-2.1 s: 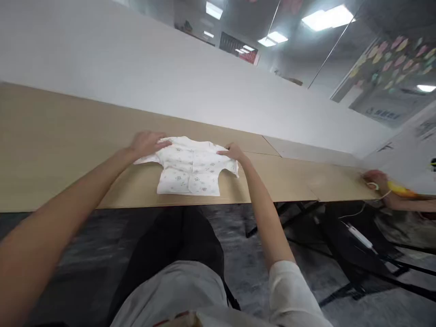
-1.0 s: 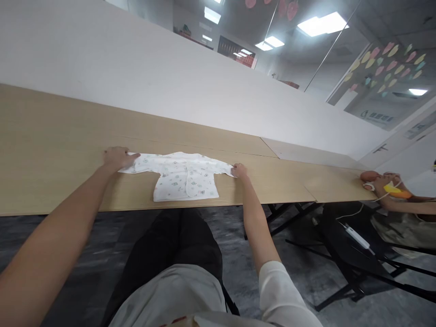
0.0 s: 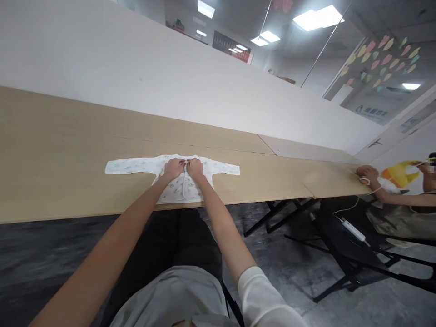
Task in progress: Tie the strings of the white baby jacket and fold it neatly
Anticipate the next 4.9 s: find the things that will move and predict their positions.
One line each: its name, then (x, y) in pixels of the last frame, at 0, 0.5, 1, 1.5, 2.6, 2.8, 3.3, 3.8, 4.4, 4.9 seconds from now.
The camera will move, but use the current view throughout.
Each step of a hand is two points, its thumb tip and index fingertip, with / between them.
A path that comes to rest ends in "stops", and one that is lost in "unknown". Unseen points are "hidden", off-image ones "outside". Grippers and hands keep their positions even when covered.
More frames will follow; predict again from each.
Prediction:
left hand: (184, 163)/(186, 162) (185, 164)/(186, 163) (183, 164)/(185, 163) (182, 164)/(184, 163) (185, 165)/(186, 166) (185, 170)/(185, 170) stops
right hand: (189, 163)/(187, 161) (189, 163)/(185, 162) (188, 164)/(183, 163) (189, 164)/(185, 160) (191, 162)/(190, 158) (192, 159)/(192, 157) (187, 171)/(187, 172) (189, 170)/(187, 171) stops

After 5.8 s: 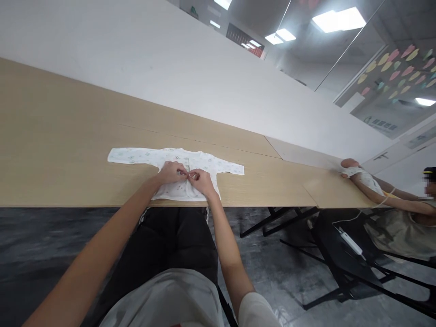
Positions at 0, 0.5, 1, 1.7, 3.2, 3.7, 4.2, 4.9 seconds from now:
left hand: (188, 176)/(187, 177) (187, 177)/(187, 178) (190, 175)/(189, 177) (188, 172)/(191, 171) (188, 159)/(191, 158) stops
right hand: (189, 178)/(186, 176) (193, 179)/(192, 176) (190, 176)/(192, 172) (201, 171)/(199, 169) (196, 160)/(191, 156) (196, 159)/(191, 156) stops

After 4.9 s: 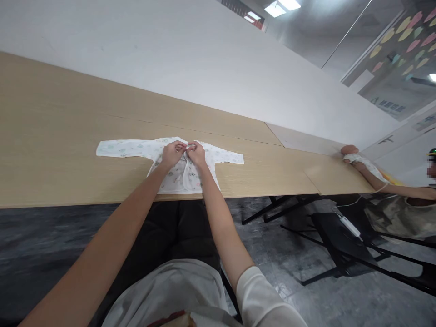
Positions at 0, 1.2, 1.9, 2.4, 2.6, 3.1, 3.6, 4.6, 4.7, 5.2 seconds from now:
left hand: (185, 148)/(186, 147) (182, 155)/(184, 154) (180, 157)/(185, 158) (188, 158)/(188, 160) (187, 157)/(189, 157) (187, 154)/(188, 154) (186, 156)/(186, 152) (182, 164)/(184, 166) (182, 165)/(186, 168) (188, 169)/(188, 170)
right hand: (189, 151)/(187, 145) (189, 153)/(185, 153) (183, 158)/(183, 155) (193, 158)/(189, 152) stops

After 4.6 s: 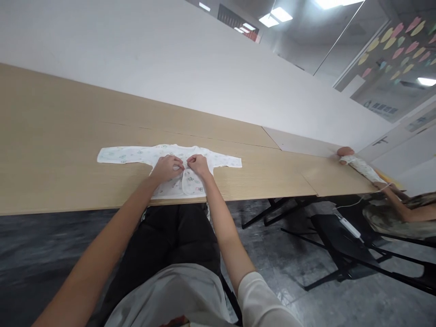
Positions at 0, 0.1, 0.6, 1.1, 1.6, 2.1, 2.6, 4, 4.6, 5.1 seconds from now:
white patterned baby jacket: (183, 174) (183, 173) (182, 173) (182, 174) (183, 173) (183, 173) (182, 173) (183, 172) (181, 172) (183, 145)
left hand: (181, 169)/(183, 171) (181, 170)/(185, 172) (187, 173)/(187, 174) (188, 172)/(187, 172) (188, 172)/(186, 170) (187, 171)/(188, 164) (184, 169)/(187, 168) (186, 175)/(192, 165) (159, 153)/(156, 146) (139, 120)/(139, 116)
right hand: (189, 164)/(186, 163) (188, 164)/(186, 163) (187, 172)/(184, 165) (188, 172)/(186, 163) (188, 175)/(184, 164) (189, 175)/(185, 165) (186, 172)/(187, 167) (177, 203)/(181, 188) (206, 155)/(206, 153) (224, 130)/(221, 129)

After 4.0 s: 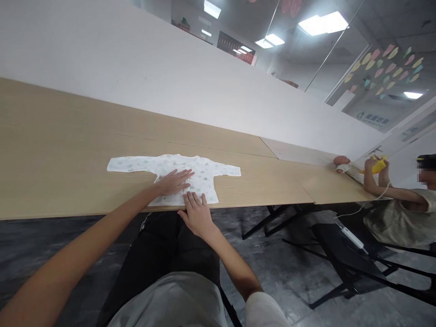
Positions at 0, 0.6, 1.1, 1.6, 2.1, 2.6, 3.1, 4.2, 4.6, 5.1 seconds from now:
white patterned baby jacket: (185, 180) (182, 180) (185, 155) (181, 170) (182, 171) (181, 171) (187, 171) stops
left hand: (188, 183)/(193, 174) (163, 163)/(160, 156) (147, 133)/(147, 130) (129, 168)/(133, 167) (110, 179)/(119, 172) (111, 176)/(114, 168) (111, 172)/(113, 163) (115, 172)/(112, 169) (115, 172)/(112, 170) (122, 172)/(112, 171)
right hand: (179, 210)/(183, 195) (207, 164)/(207, 163) (224, 141)/(221, 140) (213, 175)/(213, 176) (235, 175)/(232, 174) (243, 177)/(241, 174) (250, 175)/(246, 172) (219, 162)/(215, 160) (190, 175)/(185, 169) (179, 182)/(180, 181)

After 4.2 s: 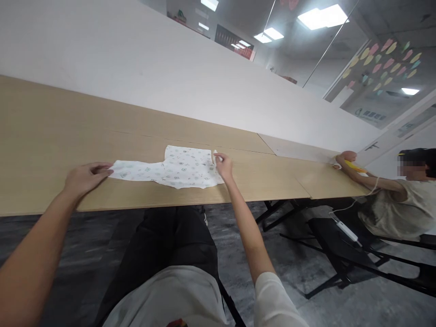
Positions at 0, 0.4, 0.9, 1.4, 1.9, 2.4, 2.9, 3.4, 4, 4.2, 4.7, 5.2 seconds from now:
left hand: (111, 168)/(108, 166) (111, 168)/(108, 166) (118, 169)/(108, 168) (165, 149)/(165, 146) (169, 174)/(171, 167) (167, 176)/(169, 168) (164, 176)/(167, 168) (163, 175)/(167, 168) (160, 183)/(164, 180) (160, 182)/(164, 181) (161, 178)/(164, 181) (159, 149)/(158, 155)
right hand: (216, 159)/(212, 156) (187, 171)/(182, 165) (176, 179)/(178, 177) (189, 158)/(182, 162) (196, 170)/(196, 161) (200, 174)/(198, 172) (199, 168)/(198, 170) (200, 167)/(200, 164) (215, 182)/(208, 179) (215, 181)/(207, 179) (212, 180)/(207, 180) (214, 161)/(212, 162)

